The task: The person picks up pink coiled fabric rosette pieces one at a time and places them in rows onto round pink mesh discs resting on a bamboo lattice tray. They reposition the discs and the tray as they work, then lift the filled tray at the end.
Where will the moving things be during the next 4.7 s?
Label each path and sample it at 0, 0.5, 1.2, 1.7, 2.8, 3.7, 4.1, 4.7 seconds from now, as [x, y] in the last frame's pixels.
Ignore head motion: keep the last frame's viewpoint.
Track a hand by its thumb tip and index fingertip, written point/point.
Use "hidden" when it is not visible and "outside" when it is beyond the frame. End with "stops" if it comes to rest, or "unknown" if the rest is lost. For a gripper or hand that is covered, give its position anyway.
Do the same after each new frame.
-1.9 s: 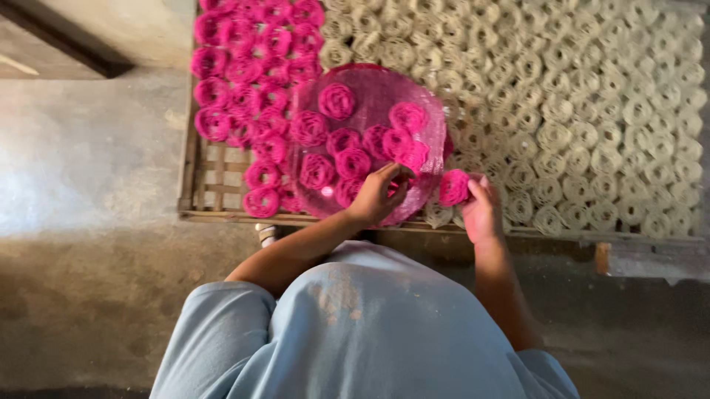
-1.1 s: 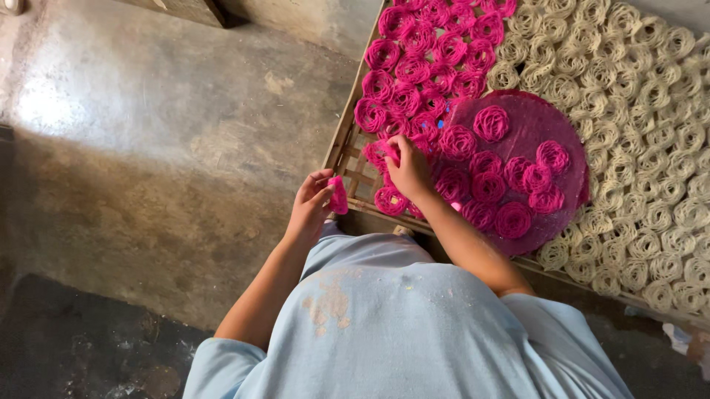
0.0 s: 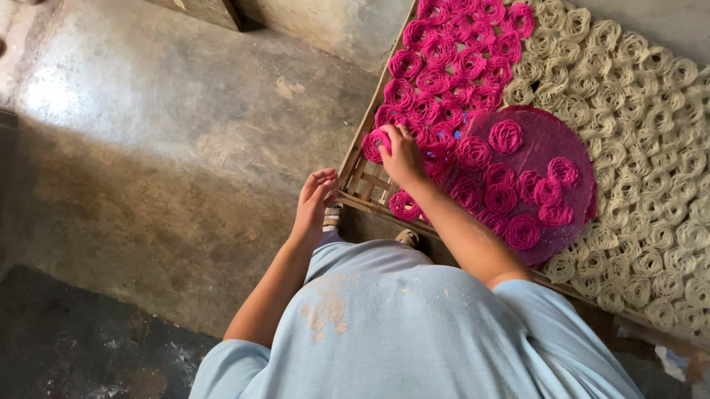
pink coiled rosette: [500, 197] [500, 197] [500, 197] [521, 228] [574, 204] [386, 181] [384, 169] [380, 149]
pink coiled rosette: [490, 223] [490, 223] [490, 223] [490, 223] [477, 212] [324, 193] [367, 184] [356, 170]
left hand: [329, 182]/[332, 173] [402, 200]/[409, 190] [463, 194]/[484, 172] [464, 188]/[490, 168] [471, 217]/[481, 209] [312, 192]/[319, 180] [350, 179]/[360, 170] [314, 158]/[319, 147]
right hand: [379, 145]/[382, 128] [484, 177]/[487, 167] [492, 198]/[504, 193] [506, 229]/[512, 225] [579, 199]/[591, 181] [391, 183]/[390, 163] [384, 176]/[379, 171] [362, 173]/[359, 158]

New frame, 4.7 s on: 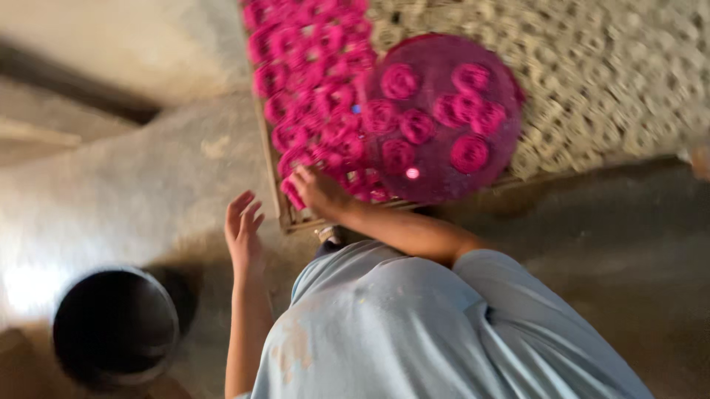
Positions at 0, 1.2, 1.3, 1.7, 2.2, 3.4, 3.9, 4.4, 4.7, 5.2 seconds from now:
pink coiled rosette: [468, 106] [468, 106] [468, 106] [468, 106] [468, 106] [471, 103] [473, 108] [522, 116] [460, 114] [328, 200]
left hand: [249, 209]/[248, 195] [245, 188]/[247, 171] [260, 194]/[262, 172] [290, 204]/[290, 194] [286, 203]/[284, 195] [419, 123]/[427, 114] [441, 106]/[443, 102] [451, 112]/[450, 93] [437, 119]/[446, 109] [320, 203]/[321, 194]
right hand: [303, 189]/[291, 179] [298, 197]/[292, 184] [296, 196]/[293, 186] [309, 193]/[303, 187] [309, 195]/[304, 185] [465, 104]/[466, 99] [486, 112]/[484, 104] [527, 110]/[522, 105] [469, 117]/[462, 108] [342, 200]/[331, 189]

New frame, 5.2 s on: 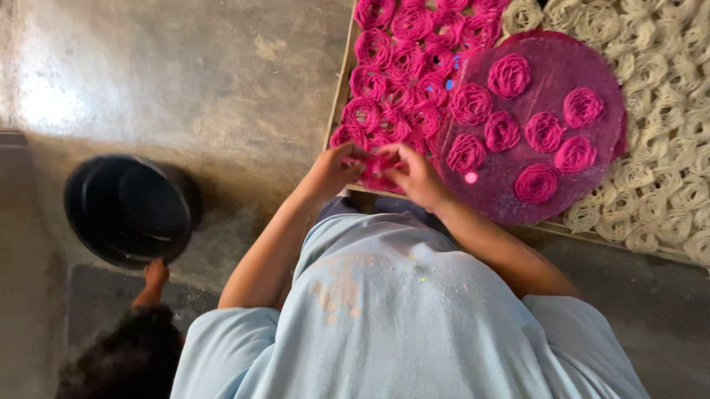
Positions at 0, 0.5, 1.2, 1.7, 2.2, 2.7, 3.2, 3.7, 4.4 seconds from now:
round pink mesh discs: [529, 126] [529, 126] [529, 126] [529, 126] [529, 126] [529, 126] [529, 126] [529, 126] [504, 124]
pink coiled rosette: [466, 154] [466, 154] [462, 155] [460, 172] [361, 158] [342, 171] [342, 165] [336, 164] [325, 164]
left hand: [364, 164]/[368, 155] [355, 172]/[356, 163] [331, 146]/[338, 132] [360, 187]/[361, 176] [326, 192]/[336, 183] [329, 175]/[324, 160] [360, 200]/[368, 188] [347, 188]/[361, 172] [414, 177]/[420, 164]
right hand: [386, 170]/[380, 154] [374, 179]/[373, 160] [470, 152]/[476, 144] [457, 174]/[463, 168] [365, 173]/[365, 163] [374, 186]/[363, 180] [386, 193]/[383, 189] [556, 129]/[563, 115] [568, 53]/[580, 47]

